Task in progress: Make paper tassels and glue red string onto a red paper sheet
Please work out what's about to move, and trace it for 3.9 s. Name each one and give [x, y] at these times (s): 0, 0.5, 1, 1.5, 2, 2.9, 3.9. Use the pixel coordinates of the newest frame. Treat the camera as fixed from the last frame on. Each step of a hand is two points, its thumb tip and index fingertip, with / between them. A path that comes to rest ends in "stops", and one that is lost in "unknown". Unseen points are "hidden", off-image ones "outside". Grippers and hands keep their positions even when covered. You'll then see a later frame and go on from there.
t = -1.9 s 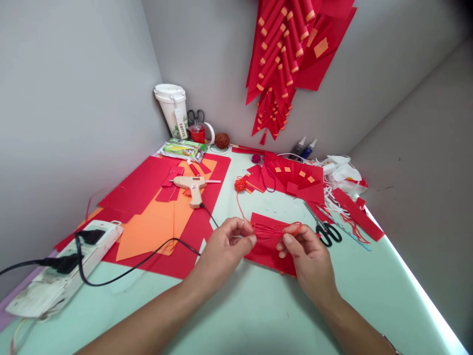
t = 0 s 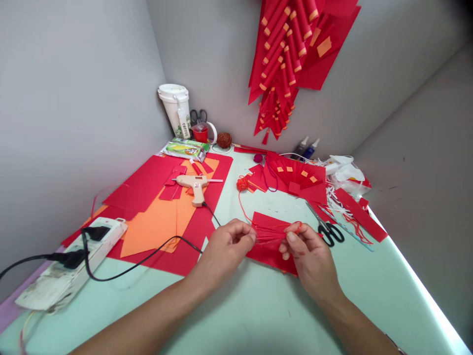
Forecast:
red yarn tassel with string: [271, 234] [272, 234] [271, 235] [272, 235] [272, 236] [265, 242] [338, 332]
left hand: [258, 236]/[255, 244] [265, 244]/[260, 238] [262, 242]/[258, 243] [264, 244]/[260, 243] [262, 243]/[259, 244] [269, 250]/[278, 243] [251, 232]/[250, 232]
right hand: [289, 234]/[289, 234] [288, 230]/[289, 235] [288, 232]/[287, 236] [288, 230]/[288, 235] [289, 233]/[289, 236] [279, 236]/[276, 238] [309, 287]/[318, 294]

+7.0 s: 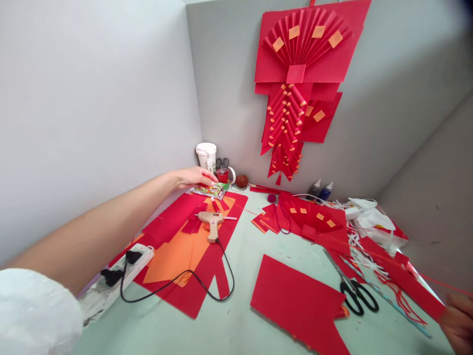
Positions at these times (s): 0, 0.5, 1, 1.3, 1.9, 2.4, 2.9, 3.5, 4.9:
red yarn tassel with string: hidden hidden hidden [448, 338] [365, 316] [365, 330] [367, 326] [365, 328] [366, 323]
small red yarn ball: [212, 184] [244, 186] [240, 188] stops
left hand: [218, 182]/[217, 184] [250, 189]/[249, 186] [312, 228]/[324, 219] [378, 302]/[365, 304] [265, 264]/[261, 269] [262, 269]/[259, 274] [260, 269]/[256, 272] [259, 271]/[257, 277] [262, 273]/[259, 277]

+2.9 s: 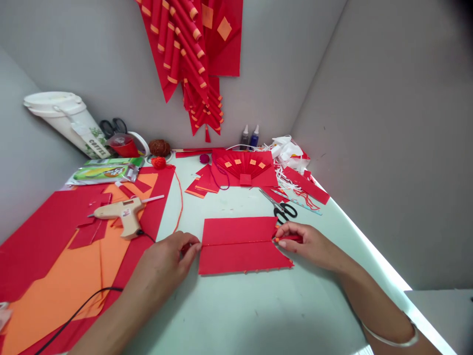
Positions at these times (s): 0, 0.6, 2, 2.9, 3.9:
left hand: [198, 244]/[197, 248] [198, 247]/[201, 252] [202, 247]/[202, 250] [201, 248]/[201, 250] [200, 254]/[203, 259]
right hand: [281, 242]/[278, 241] [283, 245]/[279, 243] [289, 242]/[281, 237] [291, 240]/[287, 234] [284, 270]/[274, 253]

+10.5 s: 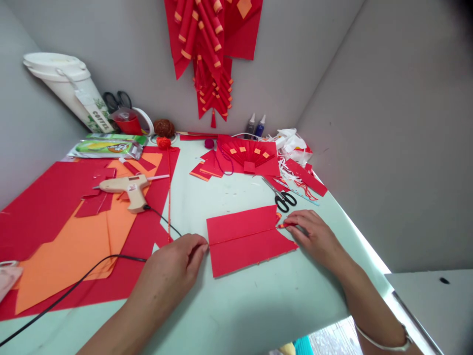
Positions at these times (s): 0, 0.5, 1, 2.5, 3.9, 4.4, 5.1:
beige hot glue gun: [129, 186] [129, 186] [129, 186] [129, 186] [128, 196] [132, 190] [74, 172]
left hand: [203, 246]/[205, 252] [203, 244]/[207, 248] [203, 246]/[207, 248] [201, 248]/[207, 251] [222, 281]/[216, 276] [229, 290]/[219, 284] outside
right hand: [292, 226]/[284, 225] [292, 226]/[284, 225] [292, 226]/[284, 225] [282, 233]/[273, 228] [117, 220]/[136, 217] [125, 212]/[135, 212] [54, 205]/[65, 211]

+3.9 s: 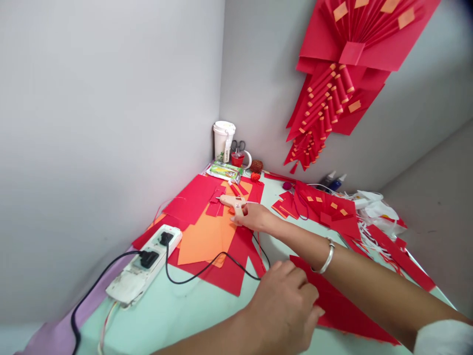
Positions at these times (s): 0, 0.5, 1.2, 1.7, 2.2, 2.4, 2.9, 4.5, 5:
beige hot glue gun: [235, 204] [234, 201] [231, 183] [257, 155] [325, 162] [370, 178] [454, 354] hidden hidden
left hand: [323, 313]/[312, 306] [324, 328]/[311, 316] [205, 214]/[202, 199] [233, 249]/[242, 225] [268, 298]/[272, 252] outside/[315, 305] [295, 289]/[295, 279] [263, 291]/[261, 273] [260, 290]/[260, 266]
right hand: [232, 220]/[241, 222] [233, 215]/[236, 217] [232, 201]/[232, 205] [258, 184]/[254, 184] [331, 194]/[306, 192] [367, 214]/[335, 205] [395, 354]/[391, 343] unknown

